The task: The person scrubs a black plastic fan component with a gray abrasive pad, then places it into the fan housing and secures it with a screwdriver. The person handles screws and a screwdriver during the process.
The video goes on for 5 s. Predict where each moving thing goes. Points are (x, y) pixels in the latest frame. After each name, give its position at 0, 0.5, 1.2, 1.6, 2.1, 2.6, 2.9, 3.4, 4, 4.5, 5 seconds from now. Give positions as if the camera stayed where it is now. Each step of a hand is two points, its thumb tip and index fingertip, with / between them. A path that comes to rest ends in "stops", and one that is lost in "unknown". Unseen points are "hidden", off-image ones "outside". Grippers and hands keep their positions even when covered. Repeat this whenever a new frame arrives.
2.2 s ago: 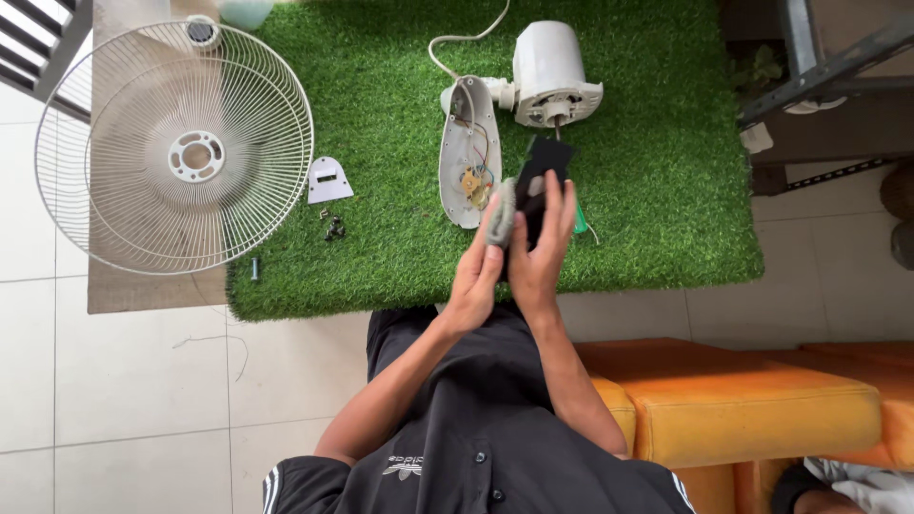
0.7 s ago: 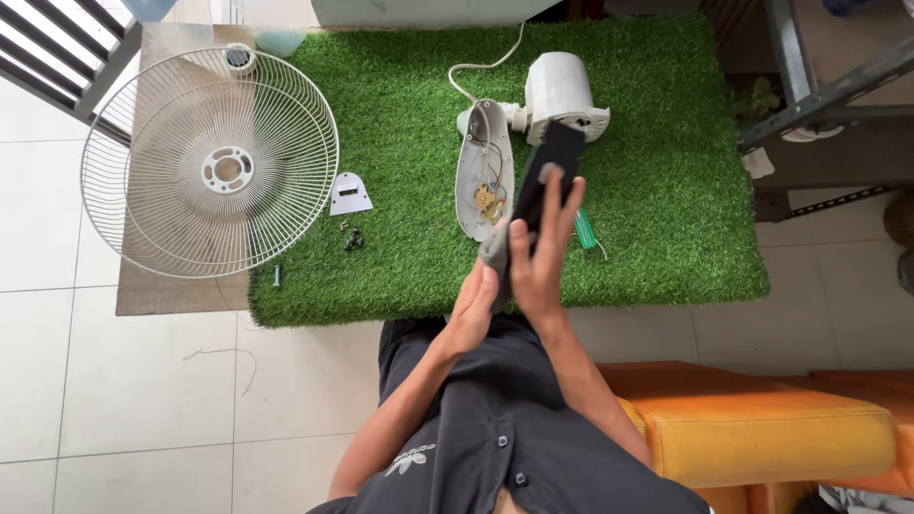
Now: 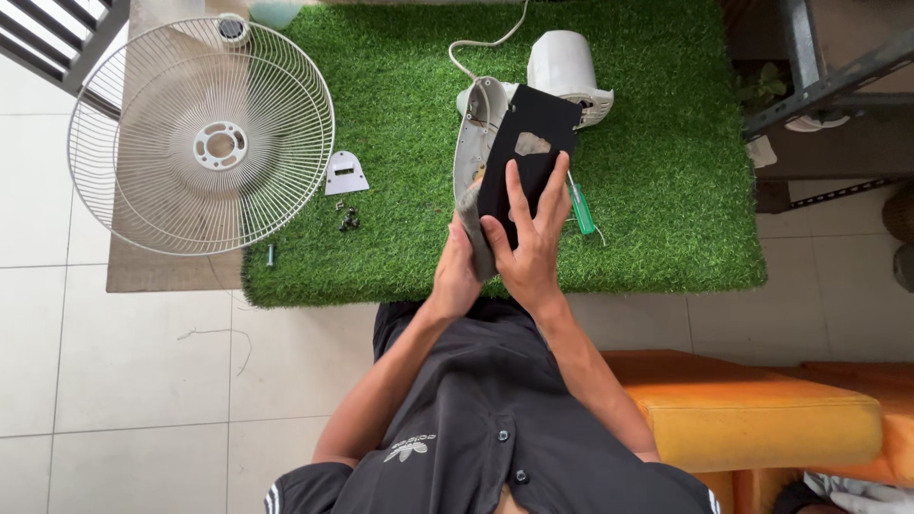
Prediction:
black plastic cover plate: (526, 160) (506, 183) (516, 206) (495, 232) (527, 236) (534, 217) (540, 206) (509, 235) (534, 201) (517, 224) (489, 224)
gray abrasive pad: (473, 221) (472, 236) (455, 196) (464, 153) (480, 187) (470, 200) (494, 200) (461, 174) (478, 218) (469, 200) (507, 199)
left hand: (457, 226)/(477, 191) (462, 212)/(481, 178) (453, 199)/(480, 178) (452, 171)/(463, 148) (477, 201)/(488, 168) (466, 205)/(459, 168) (500, 241)/(480, 191) (465, 202)/(443, 158) (507, 235)/(485, 192) (495, 210)/(455, 169) (478, 235)/(498, 192)
right hand: (481, 217)/(508, 166) (489, 228)/(495, 192) (493, 250)/(504, 219) (498, 255)/(551, 194) (542, 224)/(560, 189) (551, 208)/(573, 177) (559, 197)/(585, 169) (526, 225)/(548, 191) (551, 197)/(582, 166) (537, 220)/(514, 206) (510, 244)/(510, 191)

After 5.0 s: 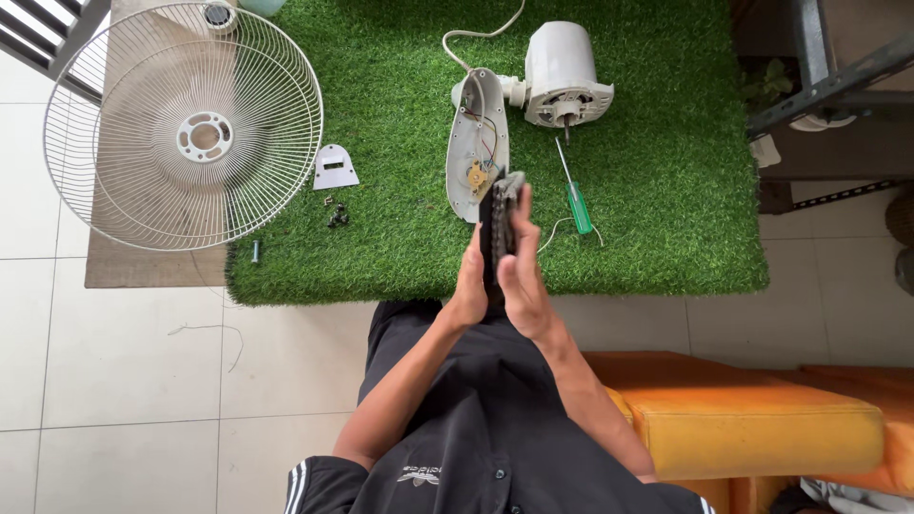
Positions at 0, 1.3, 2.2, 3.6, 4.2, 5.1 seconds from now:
black plastic cover plate: (488, 236) hidden (501, 217) (489, 259) (480, 228) (503, 264)
gray abrasive pad: (507, 211) (502, 230) (464, 244) (497, 244) (470, 268) (531, 233)
left hand: (477, 248)/(497, 201) (496, 254)/(487, 189) (477, 258)/(497, 213) (474, 255)/(499, 210) (434, 229)/(479, 179) (495, 257)/(517, 221)
right hand: (510, 260)/(510, 202) (492, 260)/(515, 204) (465, 271)/(467, 225) (495, 252)/(500, 224) (477, 286)/(475, 251) (524, 239)/(538, 210)

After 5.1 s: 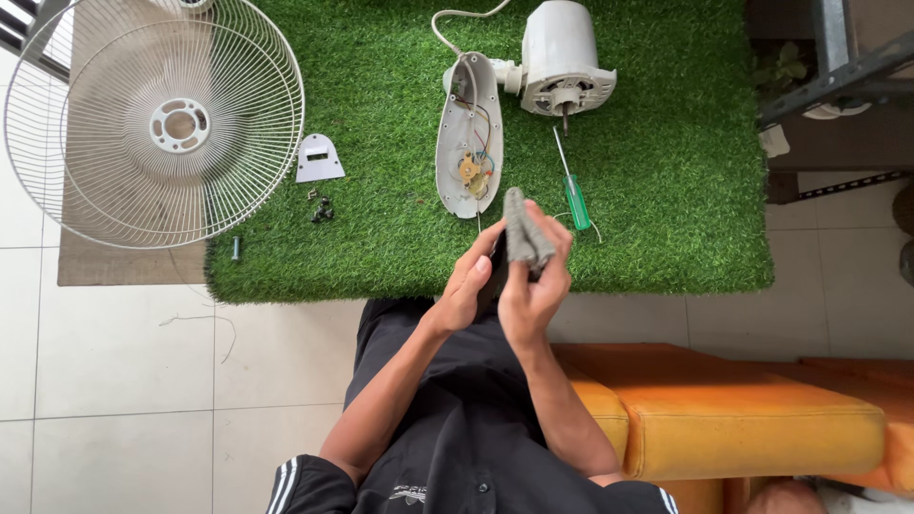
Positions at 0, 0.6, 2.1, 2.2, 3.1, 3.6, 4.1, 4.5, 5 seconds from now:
black plastic cover plate: (496, 266) (497, 270) (541, 253) (545, 241) (500, 234) (482, 233) (456, 197) (469, 189) (482, 179)
gray abrasive pad: (524, 236) (523, 239) (570, 228) (576, 207) (519, 207) (498, 198) (435, 249) (454, 244) (482, 236)
left hand: (486, 260)/(511, 219) (491, 262)/(513, 222) (529, 264)/(546, 209) (530, 265)/(546, 208) (490, 224)/(504, 171) (465, 223)/(489, 182) (422, 202)/(464, 149) (455, 217)/(472, 154) (476, 225)/(486, 165)
right hand: (517, 242)/(533, 211) (516, 248)/(530, 218) (555, 232)/(571, 204) (565, 212)/(576, 185) (506, 213)/(515, 179) (486, 203)/(494, 171) (432, 263)/(429, 239) (455, 259)/(454, 233) (477, 238)/(487, 216)

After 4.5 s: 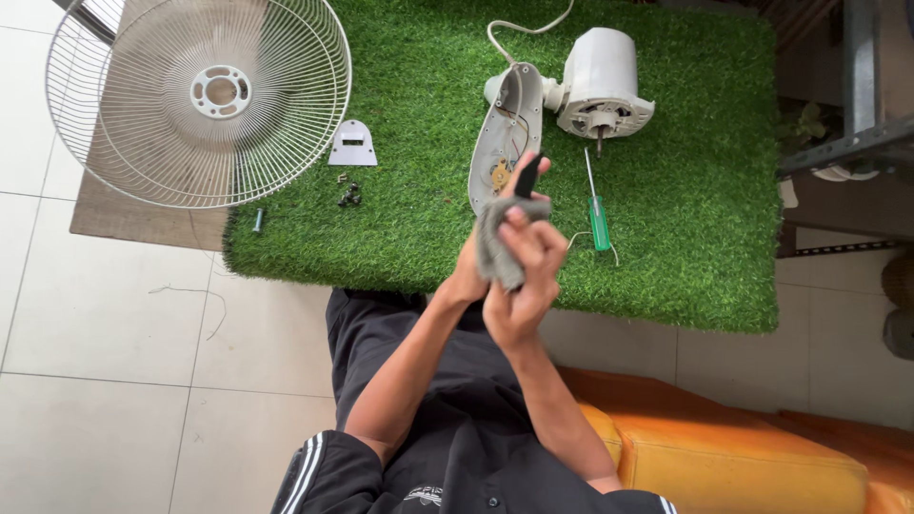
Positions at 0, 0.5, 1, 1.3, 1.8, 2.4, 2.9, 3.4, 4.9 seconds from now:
black plastic cover plate: (523, 188) (537, 180) (551, 172) hidden hidden hidden hidden (516, 187) (481, 187)
gray abrasive pad: (501, 240) (531, 235) (542, 233) (517, 254) (529, 244) (548, 256) (607, 239) (490, 231) (475, 253)
left hand: (508, 213)/(528, 156) (525, 224)/(539, 168) (526, 228)/(541, 170) (531, 235)/(534, 166) (526, 226)/(541, 167) (531, 244)/(547, 176) (535, 233)/(550, 179) (468, 210)/(521, 175) (457, 187)/(485, 143)
right hand: (498, 255)/(506, 229) (524, 237)/(541, 216) (530, 233)/(552, 213) (511, 259)/(528, 241) (521, 243)/(539, 221) (529, 248)/(549, 232) (614, 228)/(635, 212) (480, 262)/(502, 212) (469, 278)/(474, 235)

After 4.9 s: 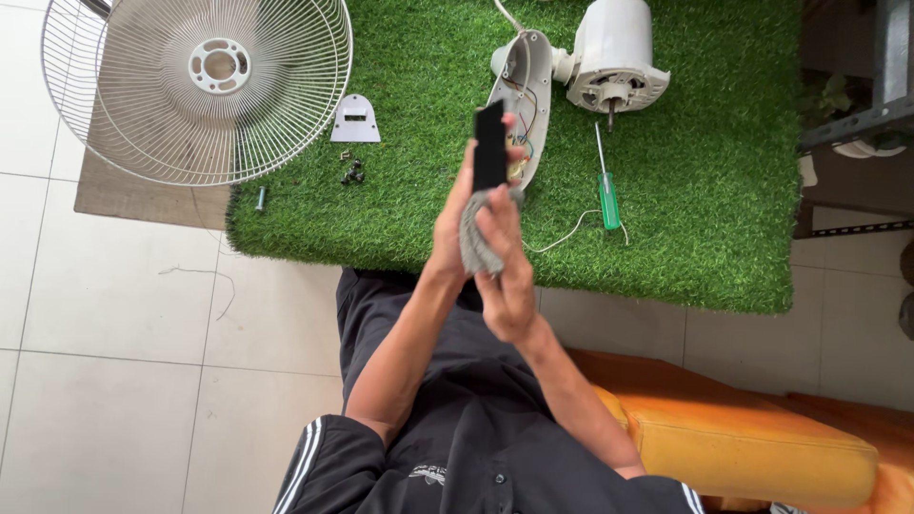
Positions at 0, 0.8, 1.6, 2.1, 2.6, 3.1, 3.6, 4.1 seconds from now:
black plastic cover plate: (490, 164) (472, 162) (431, 165) (458, 171) (502, 194) (501, 216) (508, 233) (459, 195)
gray abrasive pad: (483, 233) (467, 221) (469, 246) (484, 251) (516, 216) (509, 155) (556, 183) (652, 186)
left hand: (465, 163)/(494, 117) (424, 157)/(471, 113) (375, 167)/(425, 108) (402, 170)/(464, 110) (473, 205)/(519, 155) (489, 216)/(483, 159) (516, 217)/(502, 179) (438, 194)/(431, 161)
right hand: (476, 259)/(482, 213) (456, 261)/(450, 222) (472, 262)/(465, 222) (486, 259)/(494, 215) (508, 238)/(532, 186) (497, 240)/(506, 189) (557, 203)/(553, 187) (674, 172)/(671, 168)

